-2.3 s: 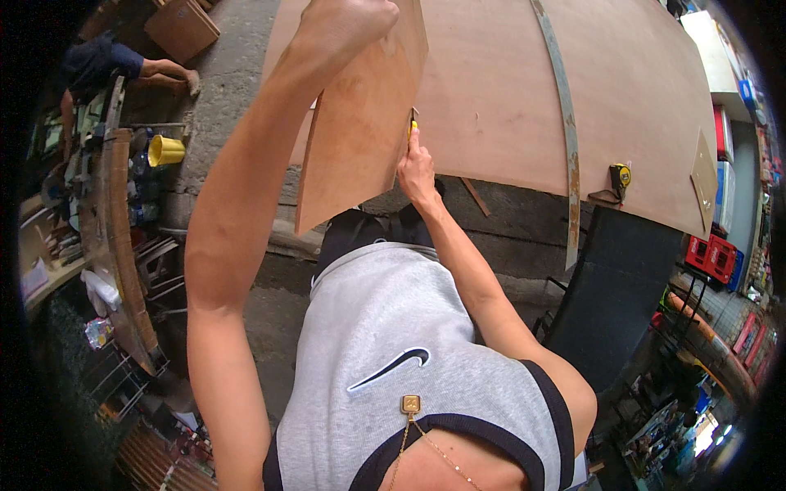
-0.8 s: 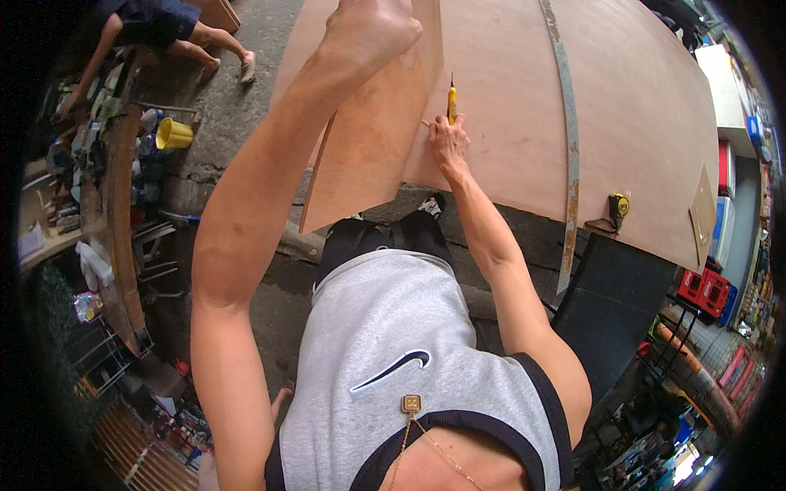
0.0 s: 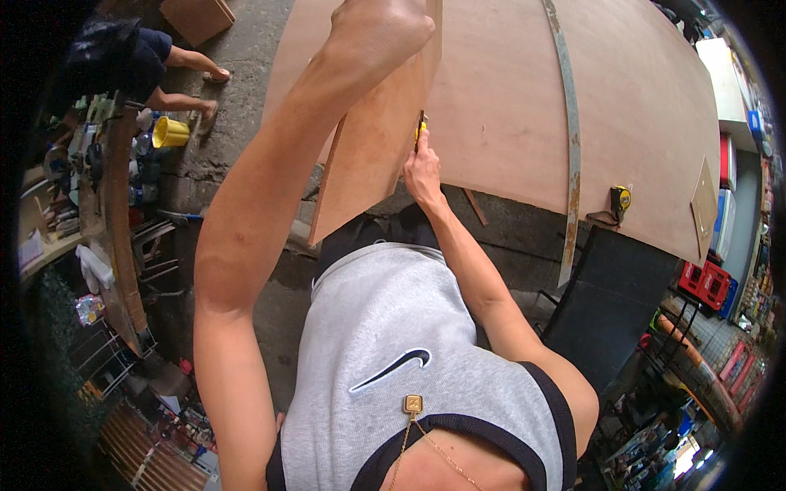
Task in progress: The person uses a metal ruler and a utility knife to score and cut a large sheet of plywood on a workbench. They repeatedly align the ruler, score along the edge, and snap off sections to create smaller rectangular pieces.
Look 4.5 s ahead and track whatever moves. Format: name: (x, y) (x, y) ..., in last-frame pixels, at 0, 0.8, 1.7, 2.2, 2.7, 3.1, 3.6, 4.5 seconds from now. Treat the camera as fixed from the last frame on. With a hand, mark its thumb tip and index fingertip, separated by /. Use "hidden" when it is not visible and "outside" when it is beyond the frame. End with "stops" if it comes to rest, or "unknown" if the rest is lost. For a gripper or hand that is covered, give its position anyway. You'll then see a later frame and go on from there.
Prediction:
small rectangular plywood panel: (378, 125) (375, 113) (285, 95) (306, 89) (321, 79) (326, 64) (309, 35) (406, 125)
yellow utility knife: (422, 130) (425, 147) (533, 121) stops
left hand: (398, 8)/outside (394, 1)/outside (236, 1)/outside outside outside outside outside (378, 202)/(397, 200)
right hand: (413, 152)/(428, 131) (423, 164)/(433, 137) (437, 116)/(452, 121) (452, 197)/(457, 186) (466, 209)/(472, 192) (405, 161)/(425, 134) (486, 293)/(505, 299) (448, 255)/(440, 247)

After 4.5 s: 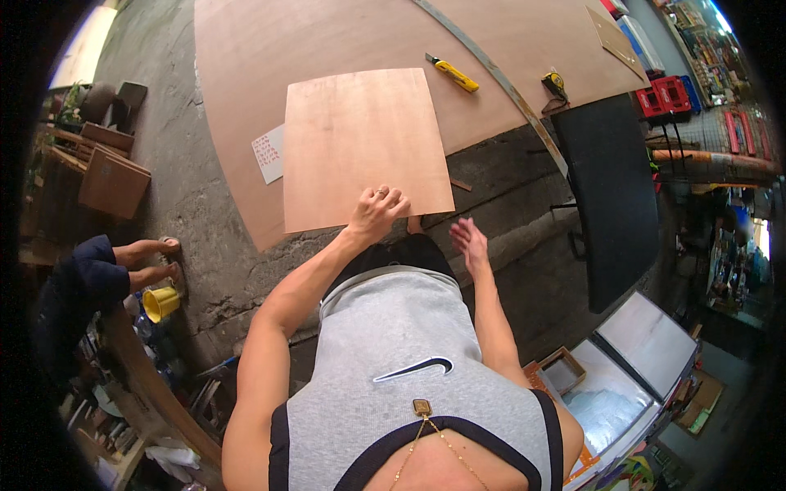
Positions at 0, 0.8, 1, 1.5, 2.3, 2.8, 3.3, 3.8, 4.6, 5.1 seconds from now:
long rusty metal ruler: (494, 69) (494, 69) (494, 69) (479, 54) (408, 65) (410, 69) (413, 81) (410, 90) (433, 72) (414, 88)
left hand: (390, 214)/(404, 201) (317, 198)/(304, 199) (326, 192)/(312, 195) (332, 190)/(306, 195) (401, 70)/(369, 54) (396, 74)/(365, 52) (396, 68)/(361, 49) (377, 72)/(350, 57) unknown
right hand: (469, 219)/(458, 220) (459, 172)/(451, 172) (488, 158)/(485, 152) (536, 144)/(539, 131) (444, 212)/(456, 203) (440, 198)/(451, 175) (439, 198)/(450, 177) (438, 196)/(450, 173) stops

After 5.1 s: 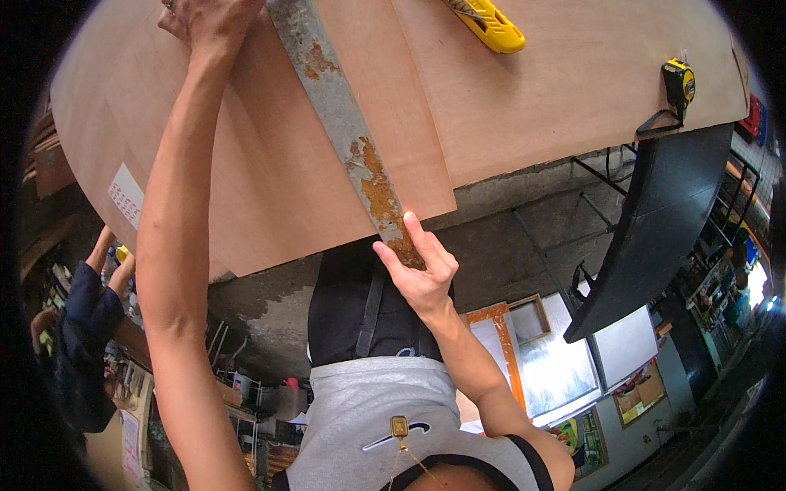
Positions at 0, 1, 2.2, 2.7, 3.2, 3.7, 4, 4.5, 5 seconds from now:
yellow utility knife: (484, 18) (484, 18) (484, 18) (484, 18) outside outside outside outside outside
long rusty metal ruler: (312, 43) (292, 16) (299, 30) (316, 40) (329, 47) (322, 38) (326, 41) stops
left hand: outside outside outside (312, 93)/outside (320, 100)/(287, 17) (319, 102)/outside (318, 99)/outside (325, 99)/outside (329, 96)/outside
right hand: (382, 247)/(409, 209) (381, 245)/(408, 211) (381, 245)/(412, 209) (384, 253)/(410, 203) (465, 9)/outside outside outside outside outside

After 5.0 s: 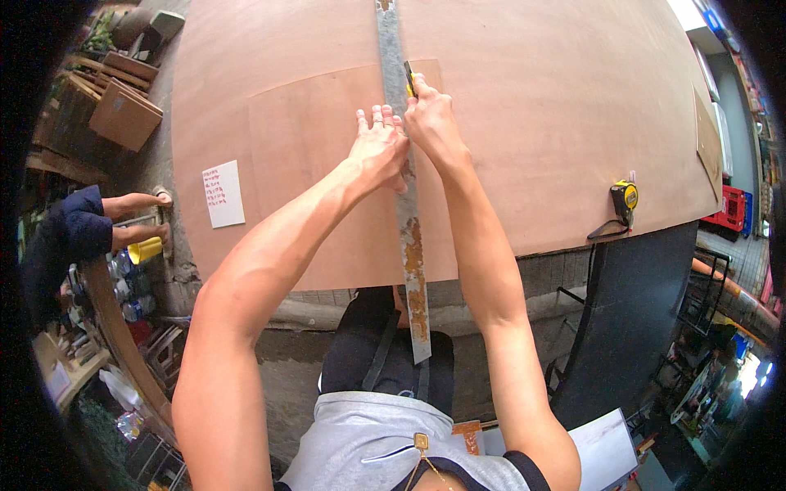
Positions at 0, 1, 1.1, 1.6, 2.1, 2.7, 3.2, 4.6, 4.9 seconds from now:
yellow utility knife: (413, 86) (414, 113) (415, 111) (415, 122) (418, 149) (423, 193) (426, 233) (436, 291) (429, 123)
long rusty metal ruler: (404, 157) (398, 108) (398, 104) (403, 141) (405, 154) (406, 162) (405, 165) stops
left hand: (395, 191)/(393, 117) (395, 177)/(394, 121) (394, 161)/(395, 118) (390, 177)/(390, 118) (393, 182)/(391, 115) stops
right hand: (412, 97)/(416, 80) (415, 126)/(422, 101) (416, 124)/(423, 100) (416, 138)/(422, 113) (420, 168)/(427, 141) (425, 218)/(433, 189) (427, 262)/(437, 229) (436, 315)/(445, 282) (426, 140)/(438, 112)

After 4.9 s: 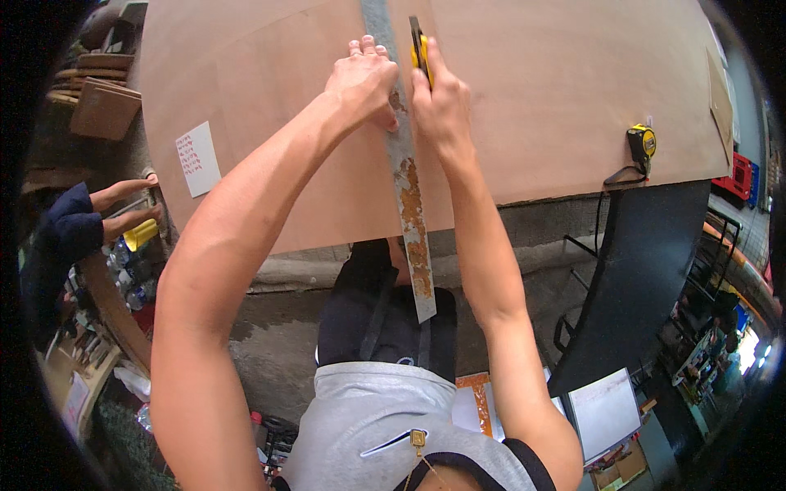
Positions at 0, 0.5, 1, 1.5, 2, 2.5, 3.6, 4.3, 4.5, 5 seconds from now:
yellow utility knife: (421, 54) (397, 15) (400, 33) (415, 115) (425, 185) (433, 255) (400, 16) (410, 87) (420, 142) (435, 267)
right hand: (419, 72)/(431, 42) (397, 28)/(407, 4) (402, 46)/(406, 21) (419, 141)/(426, 106) (427, 218)/(435, 177) (434, 285)/(442, 248) (401, 29)/(410, 5) (414, 114)/(418, 83) (423, 175)/(430, 137) (434, 295)/(443, 259)

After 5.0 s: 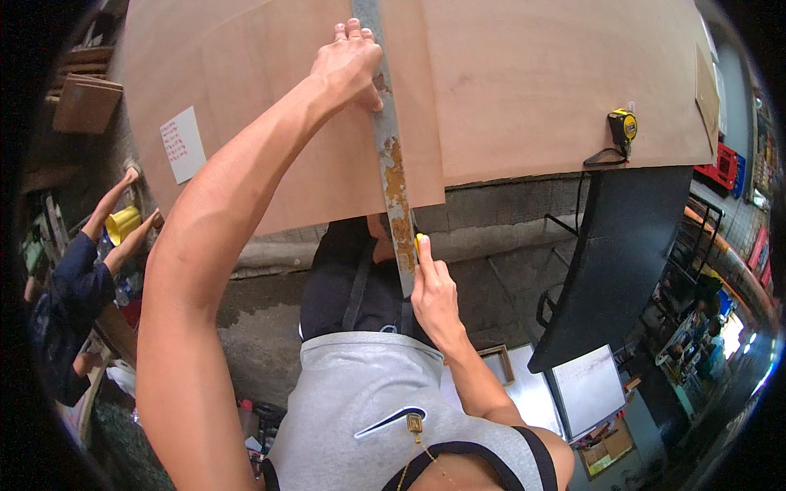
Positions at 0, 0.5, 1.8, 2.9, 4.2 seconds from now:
yellow utility knife: (419, 243) (409, 49) (407, 168) (386, 0) (424, 247)
right hand: (419, 271)/(427, 235) (407, 70)/(420, 38) (409, 204)/(416, 161) (384, 15)/outside (420, 258)/(440, 232)

